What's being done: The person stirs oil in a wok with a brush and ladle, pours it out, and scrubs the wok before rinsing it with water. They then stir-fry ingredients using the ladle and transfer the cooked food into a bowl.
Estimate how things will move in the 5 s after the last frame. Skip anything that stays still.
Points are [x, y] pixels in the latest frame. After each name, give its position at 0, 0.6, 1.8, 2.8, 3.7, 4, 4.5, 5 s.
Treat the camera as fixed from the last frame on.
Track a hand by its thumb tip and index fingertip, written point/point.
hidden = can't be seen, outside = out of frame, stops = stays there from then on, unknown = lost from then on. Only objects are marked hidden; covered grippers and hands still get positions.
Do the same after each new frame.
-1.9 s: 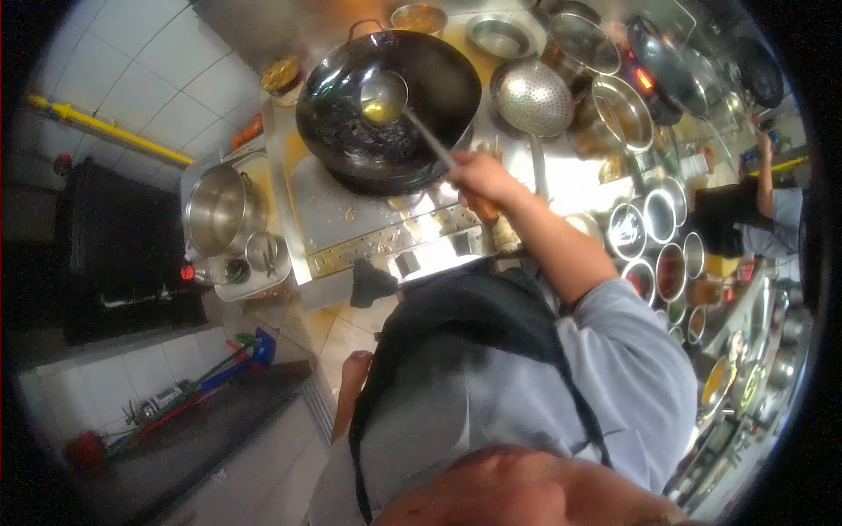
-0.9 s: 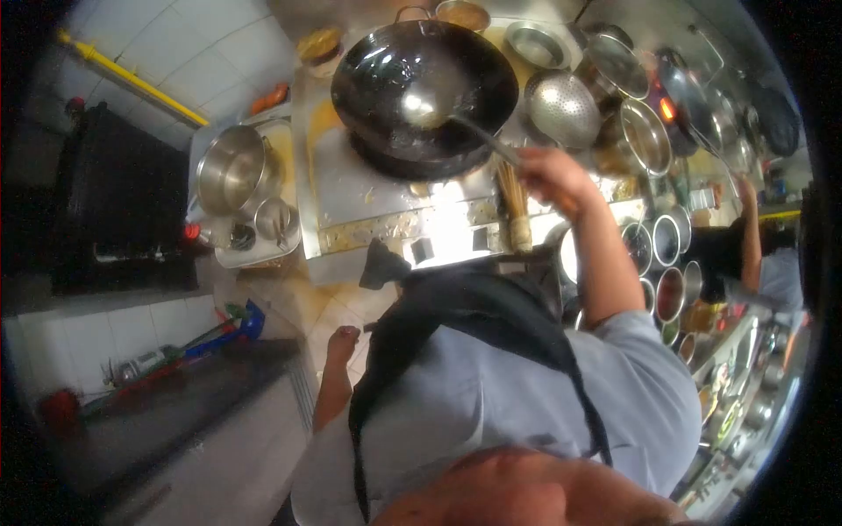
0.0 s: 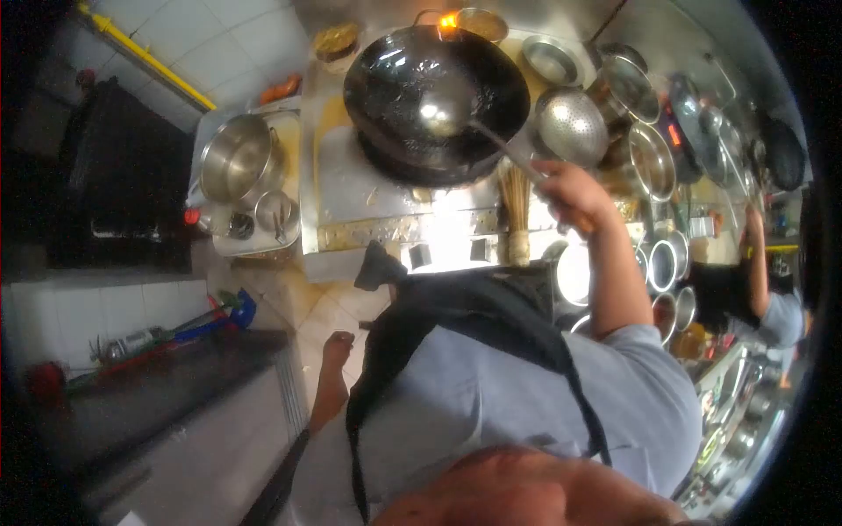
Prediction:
long-handled metal ladle: [476, 128] [466, 128] [477, 158] stops
large empty white bowl: hidden hidden [526, 524] [509, 513] [511, 507] [511, 507] hidden hidden
left hand: [352, 339]/[351, 335] [389, 407]/[413, 368] [543, 496]/[547, 496] [530, 488]/[534, 483] [545, 519]/[549, 516] [537, 490]/[537, 486] [455, 381]/[457, 372] [393, 307]/[395, 301]
right hand: [534, 183]/[526, 162] [521, 202]/[507, 169] [510, 501]/[516, 495] [479, 515]/[470, 508] [478, 525]/[481, 522] [555, 508]/[558, 502] [547, 374]/[558, 352] [589, 207]/[609, 189]

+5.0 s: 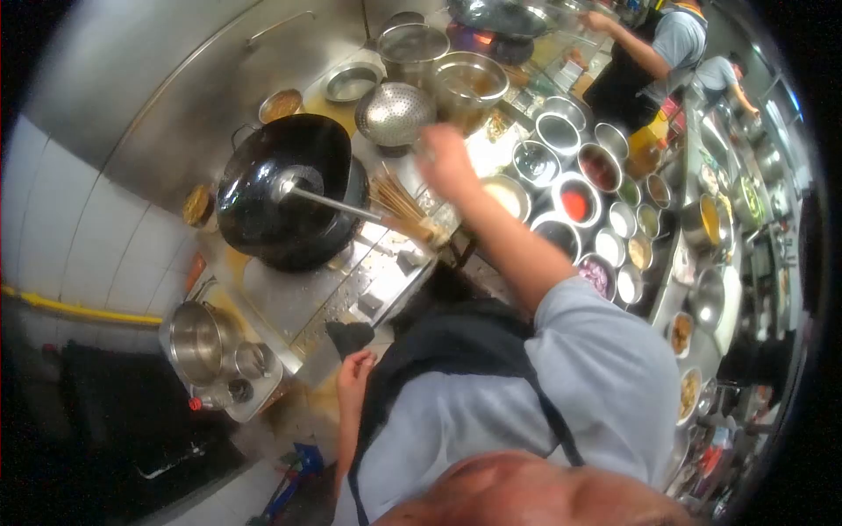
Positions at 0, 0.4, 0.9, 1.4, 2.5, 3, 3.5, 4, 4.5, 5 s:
long-handled metal ladle: [335, 205] [335, 205] [322, 195] [316, 183] [295, 196] [293, 187] [293, 199] [301, 186] [298, 183] [306, 193]
dark cloth: [350, 337] [350, 337] [350, 337] [350, 337] [350, 337] [350, 337] [350, 337] [350, 337] [350, 333] [306, 338]
left hand: [369, 356]/[369, 350] [375, 309]/[373, 304] [373, 311]/[369, 309] [329, 348]/[323, 348] [346, 362]/[340, 359] [351, 360]/[345, 356] [345, 360]/[339, 356] [344, 358]/[338, 357] [345, 331]/[330, 336] [295, 344]/[290, 339]
right hand: [418, 158]/[420, 132] [481, 91]/[476, 79] [397, 198]/[386, 164] [358, 205]/[364, 204] [338, 190]/[343, 191] [353, 192]/[337, 178] [336, 190]/[332, 190] [353, 189]/[338, 174] [344, 194]/[339, 182] [384, 201]/[352, 189]

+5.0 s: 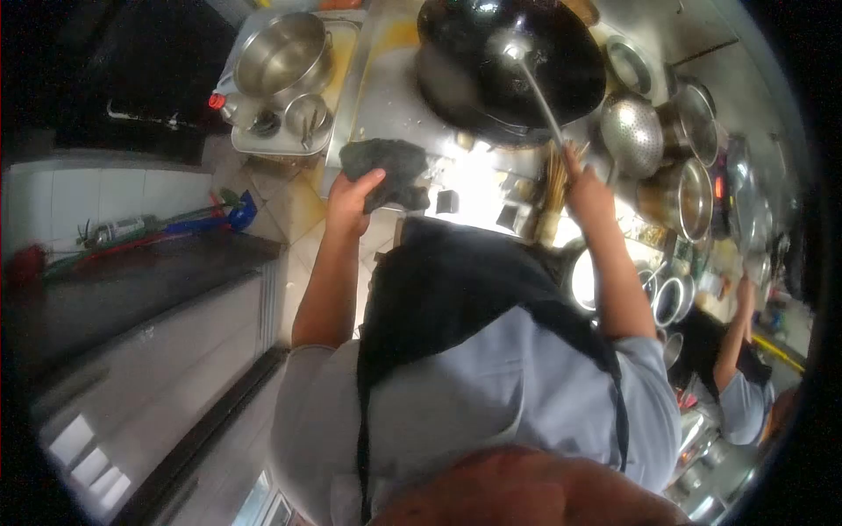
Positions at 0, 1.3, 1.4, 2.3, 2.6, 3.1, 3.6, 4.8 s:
long-handled metal ladle: [533, 84] [560, 100] [553, 97] [571, 83] [552, 87] [553, 91] [572, 61] [585, 33]
dark cloth: [387, 172] [418, 192] [415, 195] [405, 201] [409, 198] [410, 202] [416, 198] [488, 150]
left hand: [377, 170]/[375, 157] [405, 210]/[409, 191] [404, 212]/[408, 196] [399, 219]/[400, 196] [402, 215]/[406, 194] [403, 216]/[407, 195] [410, 214]/[411, 193] [483, 137]/[487, 135]
right hand: [572, 179]/[569, 140] [566, 157]/[565, 157] [585, 164]/[577, 154] [574, 153]/[580, 137] [575, 180]/[582, 152] [570, 180]/[577, 152] [589, 149]/[595, 122] [603, 132]/[609, 94]

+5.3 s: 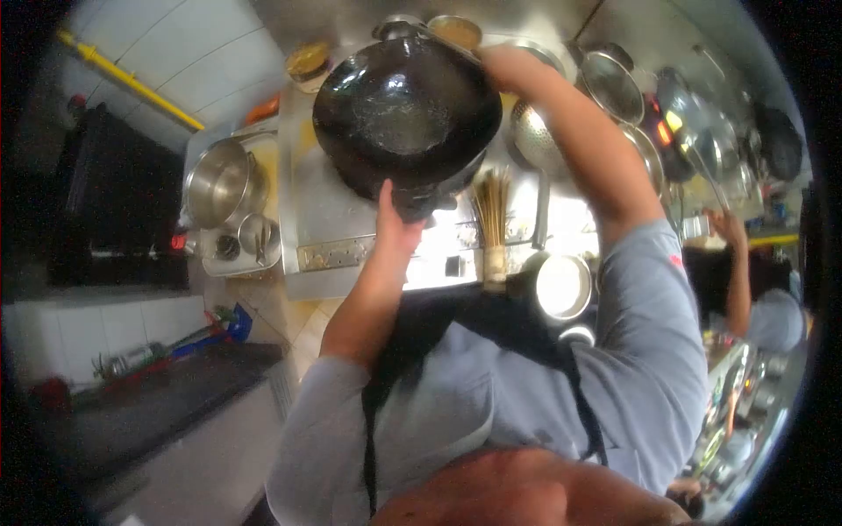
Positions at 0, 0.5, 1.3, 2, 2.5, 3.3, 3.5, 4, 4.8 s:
long-handled metal ladle: [434, 38] [491, 39] [669, 86] hidden hidden [744, 247] [743, 243] [749, 186] [472, 107]
black wok: [408, 110] [426, 121] [566, 88] hidden hidden [628, 95] [623, 99] [630, 116] [398, 127]
dark cloth: [416, 201] [421, 232] [608, 215] hidden hidden [671, 195] [661, 200] [624, 199] [383, 239]
left hand: [393, 183]/[402, 178] [427, 210]/[435, 210] [599, 185]/[590, 193] unknown
right hand: [492, 70]/[476, 57] [549, 86]/[535, 72] [691, 136]/[689, 128] unknown

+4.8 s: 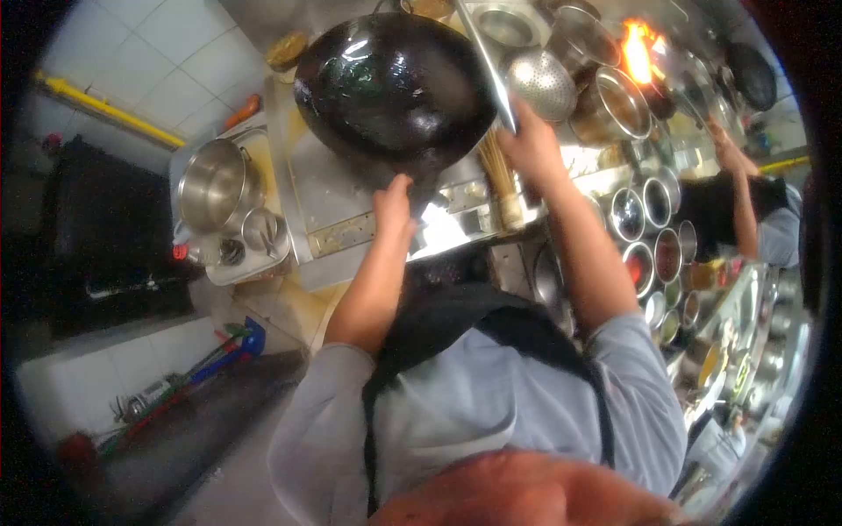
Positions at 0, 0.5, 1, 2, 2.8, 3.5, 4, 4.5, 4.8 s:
long-handled metal ladle: [479, 53] [520, 122] [672, 368] [614, 522] [560, 141] [519, 109] [631, 224] [633, 488] [602, 512]
black wok: [396, 92] [430, 89] stops
dark cloth: [410, 192] [377, 227] hidden hidden [363, 261] stops
shallow round white bowl: hidden hidden [640, 497] [650, 496] [412, 78] [403, 29] [499, 60] [645, 490] [610, 499]
pile of sliced tan ingredients: hidden hidden [640, 496] [639, 480] [387, 80] [417, 93] stops
left hand: [411, 176]/[413, 181] [381, 230]/[361, 224] [532, 327]/[533, 313] [631, 464]/[627, 464] [366, 81]/[361, 84] [363, 30]/[358, 26] [422, 74]/[423, 76] [628, 438]/[625, 437] [602, 472]/[598, 472]
right hand: [506, 125]/[512, 88] [540, 261]/[539, 225] [608, 439]/[615, 413] outside [578, 269]/[572, 237] [544, 207]/[545, 183] [621, 343]/[605, 309] [570, 518]/[580, 503] outside/[555, 522]

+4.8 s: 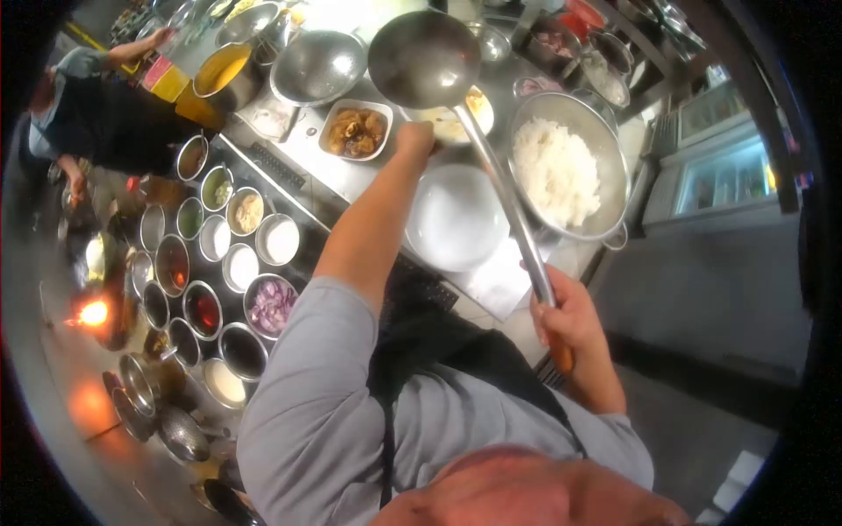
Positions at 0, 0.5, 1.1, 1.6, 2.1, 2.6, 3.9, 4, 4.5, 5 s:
long-handled metal ladle: [476, 142] [198, 330] [245, 518] [227, 518] [237, 516] [235, 513] [237, 517] [228, 516] [250, 514] [229, 500]
black wok: [224, 502] [224, 502] [224, 502] outside outside outside outside outside outside outside
dark cloth: [360, 497] [360, 497] [354, 493] [296, 511] [278, 516] [284, 505] [277, 507] [279, 494] [298, 497] [281, 509]
shallow round white bowl: [451, 116] [302, 306] hidden hidden hidden hidden hidden hidden hidden hidden
pile of sliced tan ingredients: [254, 498] [254, 498] [258, 502] [257, 513] [262, 512] [250, 520] [260, 502] [258, 501] [260, 512] [267, 510]
left hand: [429, 124]/[434, 129] [298, 339]/[297, 328] [355, 490]/[360, 501] [297, 519]/[292, 514] [275, 525]/[270, 521] [285, 510]/[282, 506] [274, 519]/[270, 510] [277, 504]/[274, 498] [293, 505]/[290, 502] [279, 517]/[275, 512]
right hand: [542, 311]/[522, 265] [316, 372]/[290, 336] [246, 501]/[239, 497] [204, 488]/[202, 493] [195, 491]/[203, 498] [209, 480]/[209, 490] [209, 488]/[211, 494] [202, 485]/[203, 493] [231, 478]/[228, 486] [231, 469]/[224, 467]

